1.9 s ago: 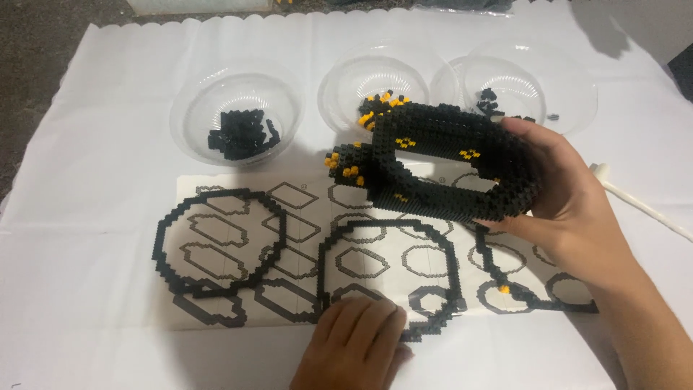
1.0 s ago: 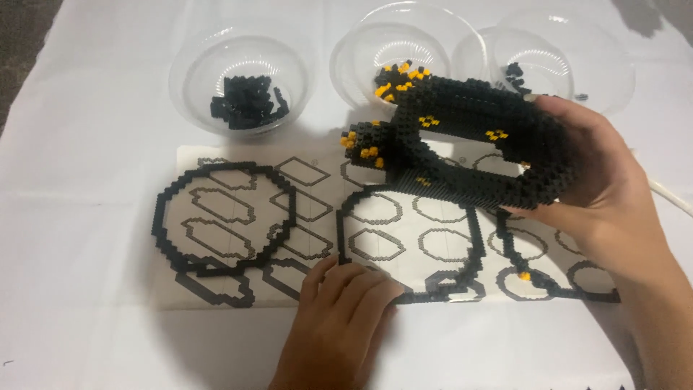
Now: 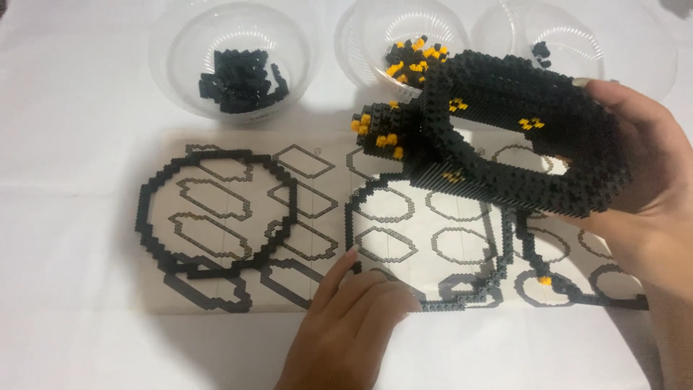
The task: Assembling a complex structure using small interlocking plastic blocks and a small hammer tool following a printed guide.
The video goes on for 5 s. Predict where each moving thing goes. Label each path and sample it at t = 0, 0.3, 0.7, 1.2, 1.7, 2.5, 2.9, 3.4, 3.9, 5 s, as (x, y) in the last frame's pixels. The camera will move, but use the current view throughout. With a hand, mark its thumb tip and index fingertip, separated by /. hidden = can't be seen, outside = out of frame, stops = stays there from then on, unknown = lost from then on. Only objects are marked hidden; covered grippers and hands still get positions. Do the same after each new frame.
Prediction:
hollow black block structure with yellow spots: (509, 134) (539, 117) (561, 111) (522, 138) (522, 149) (372, 305) (332, 289) stops
oblong black block ring: (429, 242) (420, 255) (134, 236) (37, 248) stops
round black block ring: (217, 212) (217, 212) (217, 212) (217, 212) (196, 225) (395, 8) (479, 21) (525, 25) (540, 33) (508, 65)
left hand: (439, 382)/(413, 315) (396, 319)/(398, 336) (76, 296)/(79, 301) (69, 324)/(47, 283) (190, 299)/(207, 270) (388, 195)/(419, 141) (418, 146)/(462, 141) (496, 152)/(492, 69) (536, 195)/(512, 163) (548, 218)/(513, 186)
right hand: (549, 207)/(595, 89) (567, 198)/(640, 74) (578, 199)/(656, 73) (552, 214)/(598, 99) (546, 227)/(583, 109) (389, 303)/(377, 202) (439, 251)/(429, 174) (588, 150)/(567, 132) (617, 157)/(585, 132) (562, 200)/(562, 153)

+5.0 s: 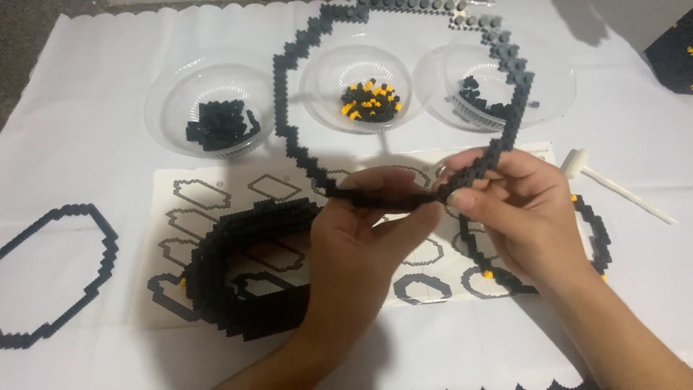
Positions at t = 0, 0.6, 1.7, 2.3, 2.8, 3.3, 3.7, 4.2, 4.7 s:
left hand: (432, 210)/(408, 189) (427, 203)/(386, 194) (451, 215)/(427, 186) (448, 215)/(433, 197) (447, 216)/(425, 198) (447, 218)/(426, 199) (451, 222)/(422, 194) (444, 219)/(415, 196) (445, 222)/(418, 197)
right hand: (458, 199)/(455, 164) (448, 210)/(448, 165) (470, 206)/(473, 185) (469, 209)/(471, 195) (472, 209)/(465, 184) (472, 204)/(464, 187) (473, 207)/(466, 189) (466, 210)/(459, 199) (465, 212)/(462, 203)

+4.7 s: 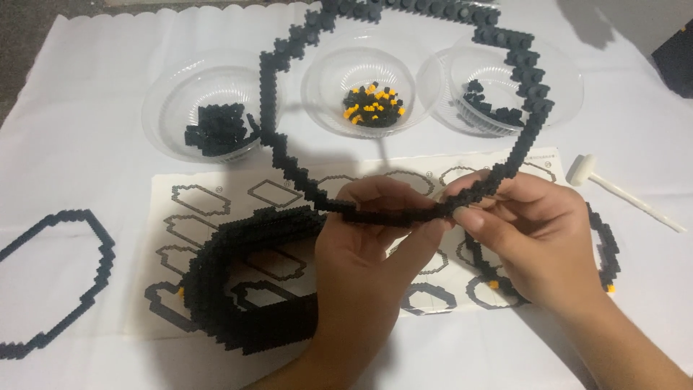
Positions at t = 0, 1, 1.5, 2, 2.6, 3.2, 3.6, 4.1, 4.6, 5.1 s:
hollow black block structure with yellow spots: (260, 281) (260, 281) (260, 281) (260, 281) (260, 281) (260, 281) (260, 281) (260, 281) (292, 276) (177, 255)
round black block ring: (405, 112) (390, 110) (392, 111) (383, 113) (429, 83) (411, 95) (410, 98) (429, 84) (437, 71) (457, 68)
left hand: (442, 228)/(415, 203) (433, 225)/(396, 191) (435, 228)/(395, 188) (436, 223)/(395, 196) (442, 360)/(444, 327) (424, 318)/(420, 303) (427, 297)/(427, 287) (429, 296)/(429, 287) (301, 376)/(313, 206) (193, 328)/(176, 191)
right hand: (464, 217)/(461, 207) (453, 215)/(448, 195) (455, 212)/(446, 191) (456, 210)/(451, 196) (484, 188)/(487, 192) (480, 186)/(475, 185) (479, 187)/(470, 179) (489, 179)/(495, 188) (490, 175)/(496, 184) (502, 165)/(502, 170)

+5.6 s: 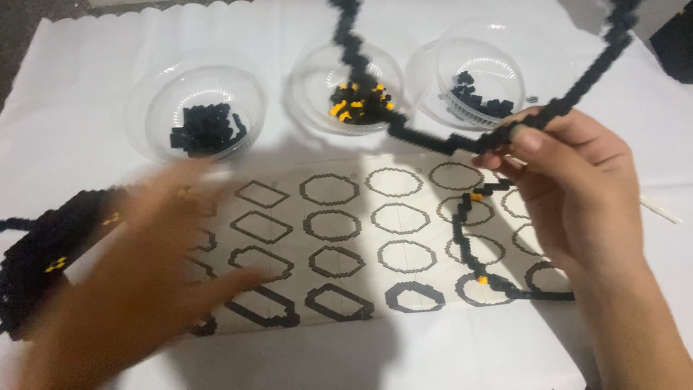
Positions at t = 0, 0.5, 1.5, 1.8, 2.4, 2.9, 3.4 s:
round black block ring: (482, 46) (481, 50) (382, 142) (356, 215) (388, 178) (421, 145) (424, 147)
left hand: (264, 273)/(246, 180) (352, 171)/(345, 162) (352, 151)/(341, 162) (342, 156)/(347, 161) (384, 328)/(387, 315) (415, 348)/(425, 304) (420, 350)/(425, 283)
right hand: (518, 140)/(509, 138) (518, 132)/(512, 136) (445, 229)/(438, 230) (425, 262)/(444, 272) (438, 238)/(428, 234) (462, 227)/(455, 229) (462, 229)/(466, 236)

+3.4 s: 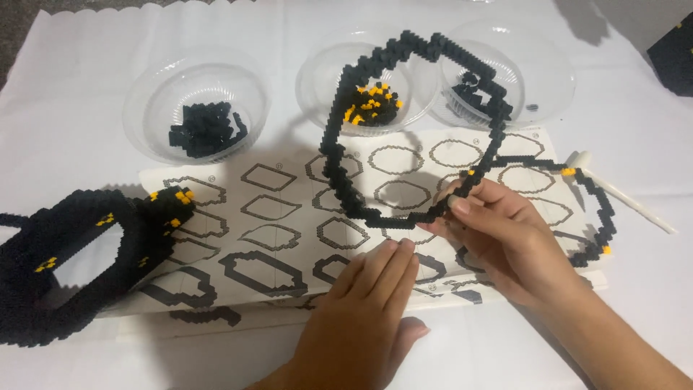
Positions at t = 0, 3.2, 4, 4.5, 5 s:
round black block ring: (416, 131) (380, 157) (398, 143) stops
right hand: (455, 206)/(460, 213) (446, 211)/(435, 220) (460, 208)/(452, 210) (458, 205)/(443, 209) (457, 202)/(445, 212)

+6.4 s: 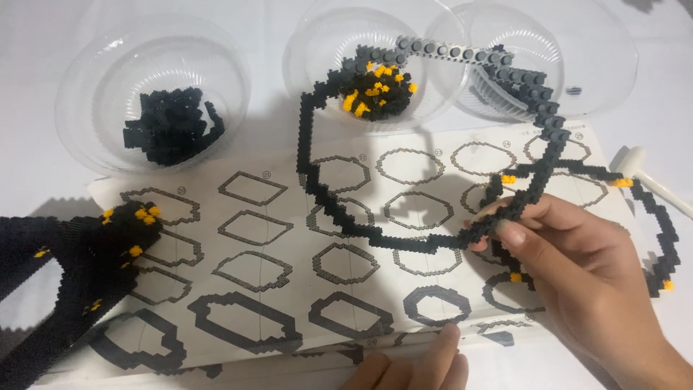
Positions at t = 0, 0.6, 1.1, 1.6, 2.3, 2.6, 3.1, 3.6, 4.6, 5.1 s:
hollow black block structure with yellow spots: (65, 289) (65, 289) (65, 289) (65, 289) (65, 289) (65, 289) (65, 289) (65, 289) (65, 289) (33, 297)
round black block ring: (430, 145) (428, 146) (429, 146) (427, 144) (405, 160) (411, 152) (453, 120) (458, 122) (443, 128) (474, 119)
left hand: (458, 370)/(456, 361) (457, 369)/(456, 366) (454, 366)/(456, 361) outside/(474, 348) (456, 275)/(446, 245) (460, 280)/(450, 245) (444, 361)/(435, 352) (442, 357)/(434, 348) outside/(413, 353) (48, 389)/(55, 322)
right hand: (507, 229)/(492, 239) (507, 230)/(491, 240) (508, 231)/(493, 239) (510, 233)/(496, 247) (485, 243)/(488, 257) (480, 238)/(502, 269) (502, 222)/(508, 242) (498, 224)/(483, 230) (497, 228)/(515, 242) (509, 223)/(536, 245)

